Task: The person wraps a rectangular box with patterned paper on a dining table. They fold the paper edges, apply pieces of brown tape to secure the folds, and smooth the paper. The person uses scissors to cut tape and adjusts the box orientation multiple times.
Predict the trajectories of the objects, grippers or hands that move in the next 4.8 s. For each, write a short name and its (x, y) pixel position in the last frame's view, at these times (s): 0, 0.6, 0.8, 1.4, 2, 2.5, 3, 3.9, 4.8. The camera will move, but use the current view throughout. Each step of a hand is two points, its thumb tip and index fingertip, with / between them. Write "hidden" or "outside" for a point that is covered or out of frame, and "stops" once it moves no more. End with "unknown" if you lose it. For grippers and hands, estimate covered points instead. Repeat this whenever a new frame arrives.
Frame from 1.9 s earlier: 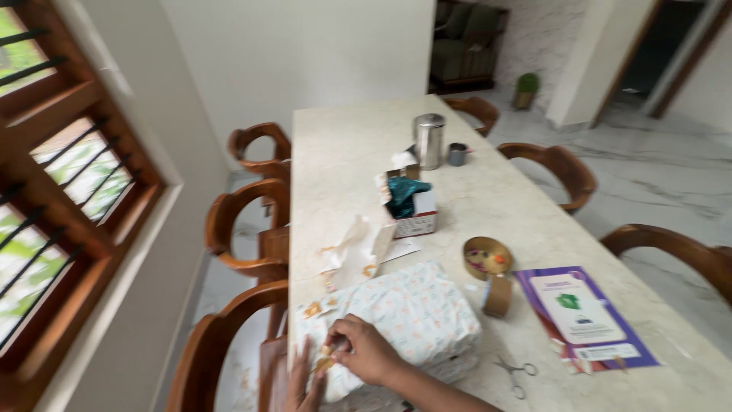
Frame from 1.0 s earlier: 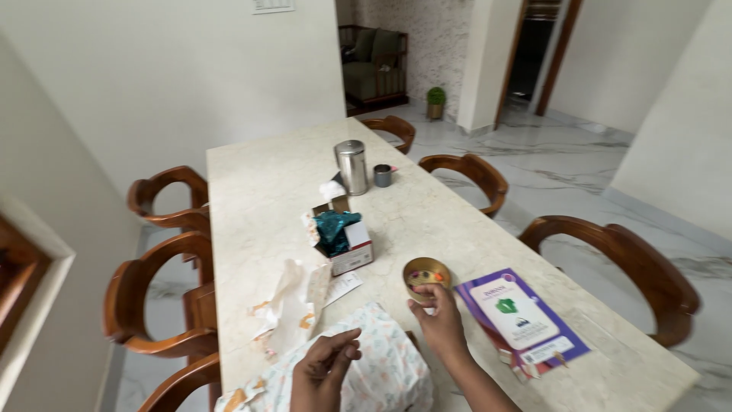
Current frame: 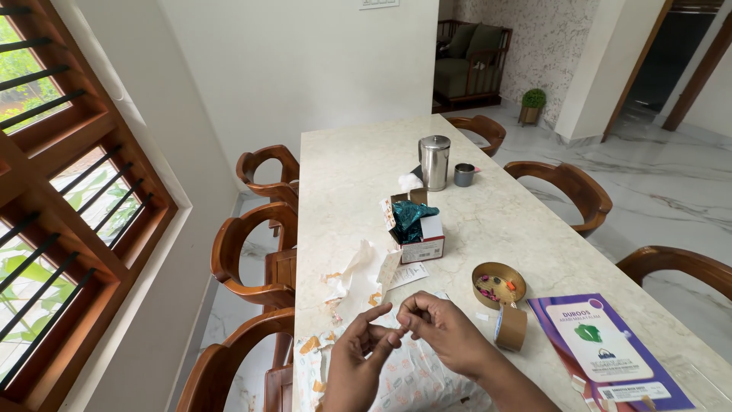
roll of brown tape: (509, 327) (509, 327) (509, 327) (510, 316) (503, 326) (516, 313) (518, 310) (523, 358) (519, 370)
left hand: (398, 336)/(390, 307) (391, 313)/(391, 319) (407, 308)/(411, 322) (424, 309)/(427, 313) (468, 297)/(465, 294) (480, 281)/(480, 294) (490, 285)/(488, 291) (514, 330)/(508, 328) (505, 347)/(504, 344)
right hand: (401, 311)/(400, 321) (507, 298)/(502, 289) (516, 315)/(533, 304) (510, 315)/(512, 312) (522, 332)/(518, 326) (546, 331)/(539, 318) (552, 327)/(543, 313) (540, 381)/(533, 368) outside

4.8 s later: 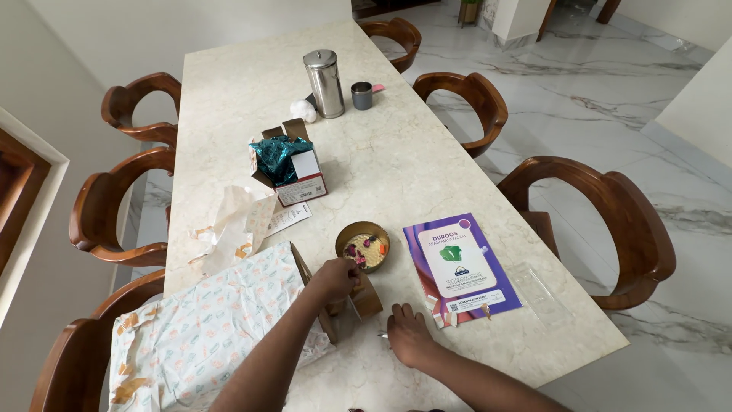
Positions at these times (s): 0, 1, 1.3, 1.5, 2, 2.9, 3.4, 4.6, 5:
small metal scissors: (385, 335) (407, 277) (383, 257) (370, 266) (376, 269) (384, 268) (409, 282) (382, 265) (384, 260)
left hand: (354, 280)/(355, 277) (356, 279)/(357, 278) (358, 281)/(355, 277) (358, 281)/(354, 278) (365, 276)/(360, 272) (361, 264)/(361, 267) (361, 264)/(360, 266) (363, 260)/(364, 258) (362, 264)/(368, 252)
right hand: (399, 341)/(399, 331) (401, 281)/(406, 273) (386, 286)/(372, 270) (375, 288)/(364, 275) (384, 285)/(373, 276) (388, 290)/(387, 263) (412, 273)/(402, 278) (391, 277)/(386, 256) (398, 268)/(389, 250)

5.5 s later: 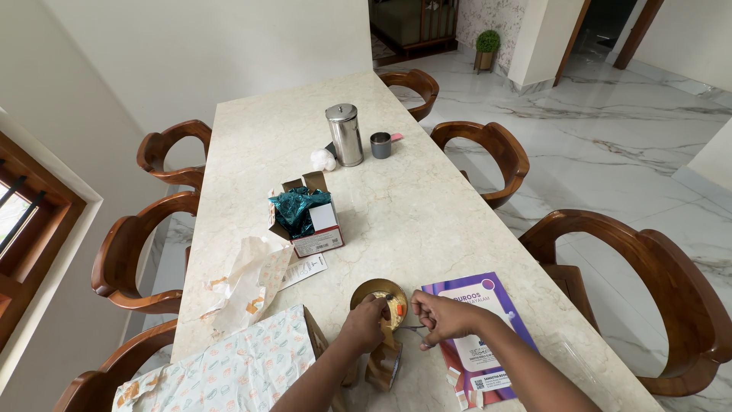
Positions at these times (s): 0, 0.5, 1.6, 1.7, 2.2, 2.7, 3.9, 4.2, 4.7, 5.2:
small metal scissors: (414, 328) (403, 327) (446, 370) (446, 371) (446, 380) (438, 385) hidden hidden hidden outside
piece of brown tape: hidden hidden hidden hidden hidden (374, 254) (128, 324) (108, 331) (107, 325) (137, 376)
left hand: (377, 332)/(384, 317) (380, 332)/(383, 317) (389, 329)/(379, 305) (389, 327)/(379, 304) (373, 314)/(376, 301) (375, 269)/(376, 250) (117, 354)/(132, 316) (95, 366)/(106, 327) (71, 391)/(58, 333) outside
right hand: (423, 349)/(419, 317) (397, 335)/(409, 314) (435, 380)/(452, 366) (436, 380)/(450, 365) (441, 397)/(454, 382) (450, 404)/(450, 397) (119, 314)/(141, 308) (91, 328)/(119, 330) (100, 329)/(115, 331) (135, 384)/(148, 381)

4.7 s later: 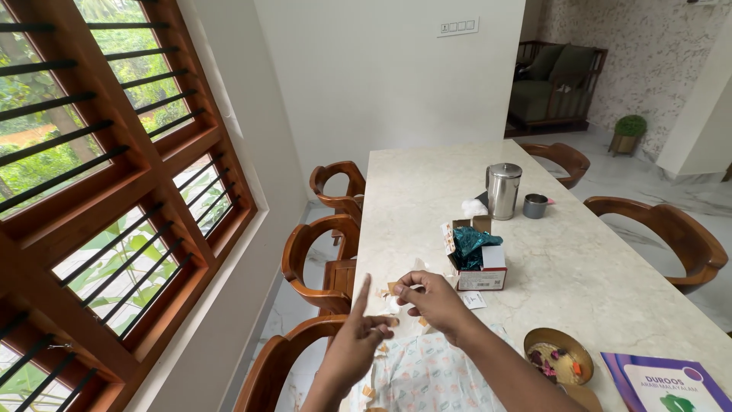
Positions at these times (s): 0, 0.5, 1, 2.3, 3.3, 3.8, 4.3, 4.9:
piece of brown tape: (395, 287) (404, 335) (412, 366) (389, 398) hidden hidden outside (376, 408)
left hand: (385, 325)/(368, 282) (351, 379)/(343, 353) outside outside/(355, 391) outside/(358, 394) outside/(360, 396) (372, 411)/(357, 391) (296, 376)/(332, 356)
right hand: (394, 288)/(394, 294) (407, 340)/(408, 343) (411, 367)/(413, 368) (388, 402)/(390, 399) outside/(389, 409) outside/(399, 398) outside/(403, 396) (383, 363)/(378, 359)

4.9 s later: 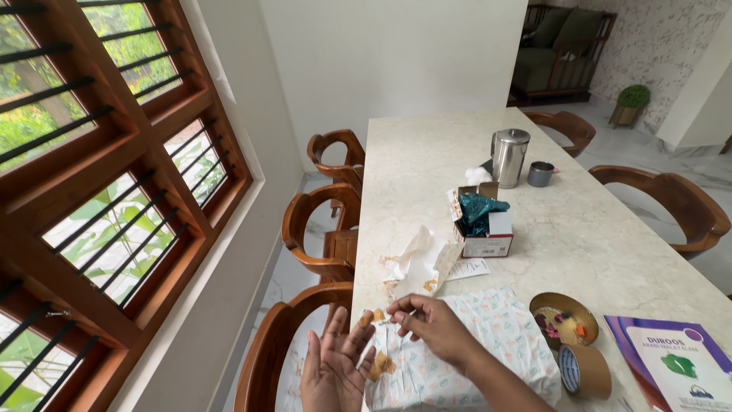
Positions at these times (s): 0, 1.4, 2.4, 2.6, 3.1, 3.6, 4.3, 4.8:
small scrap of brown tape: (385, 319) (416, 310) (392, 321) (391, 321) (389, 324) (389, 331) stops
left hand: (311, 330)/(344, 314) (385, 332)/(383, 312) (386, 331)/(386, 316) (390, 331)/(387, 314) (390, 332)/(387, 315) (334, 334)/(332, 341) (429, 351)/(398, 315) (430, 365)/(392, 329)
right hand: (397, 318)/(390, 316) (427, 306)/(424, 313) (395, 321)/(400, 323) (393, 323)/(400, 323) (390, 322)/(409, 320) (457, 287)/(462, 285) (500, 310)/(526, 312) (497, 308)/(520, 317)

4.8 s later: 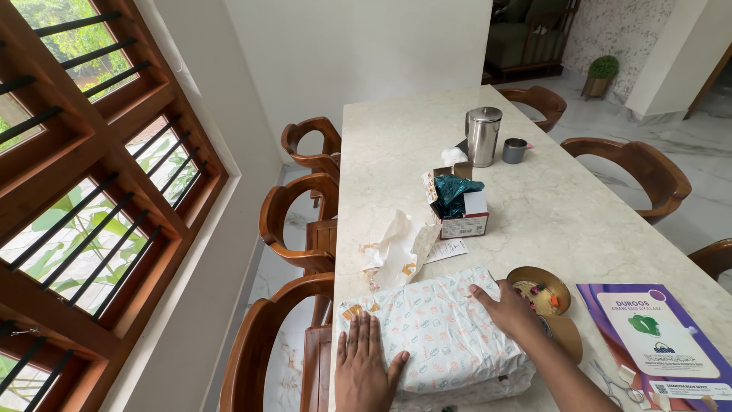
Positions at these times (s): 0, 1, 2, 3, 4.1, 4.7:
left hand: (405, 350)/(368, 318) (321, 316)/(327, 307) (346, 340)/(362, 338) (310, 311)/(348, 300) (359, 314)/(340, 297) (354, 303)/(351, 299)
right hand: (470, 288)/(493, 294) (476, 288)/(496, 297) (516, 302)/(492, 321) (532, 288)/(500, 286) (525, 313)/(514, 308) (507, 316)/(505, 307)

